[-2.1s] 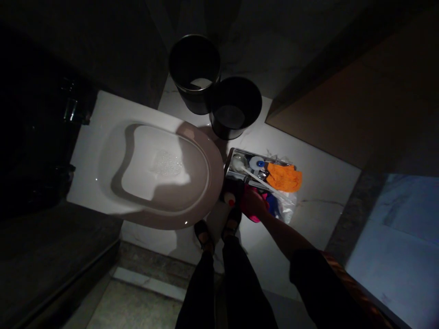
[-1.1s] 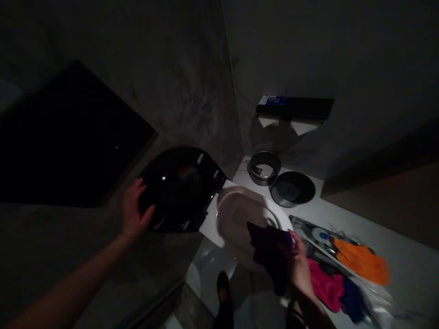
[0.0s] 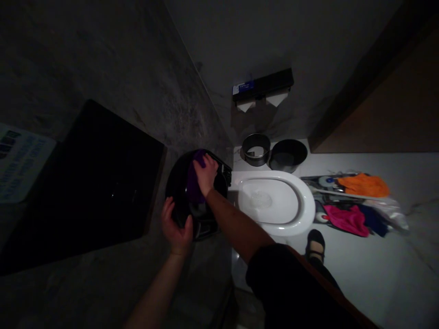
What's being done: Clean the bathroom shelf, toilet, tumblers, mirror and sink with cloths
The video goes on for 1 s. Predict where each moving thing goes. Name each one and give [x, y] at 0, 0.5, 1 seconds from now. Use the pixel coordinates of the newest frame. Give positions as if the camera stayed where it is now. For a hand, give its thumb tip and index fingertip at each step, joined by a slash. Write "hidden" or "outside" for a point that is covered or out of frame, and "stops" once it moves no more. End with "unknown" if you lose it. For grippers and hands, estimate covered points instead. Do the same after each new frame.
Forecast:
purple cloth: [196, 178] [204, 218] [219, 171]
black toilet seat: [197, 195] [193, 194] [187, 204]
right hand: [193, 160]/[197, 154] [207, 234]/[196, 232] [216, 165]/[216, 162]

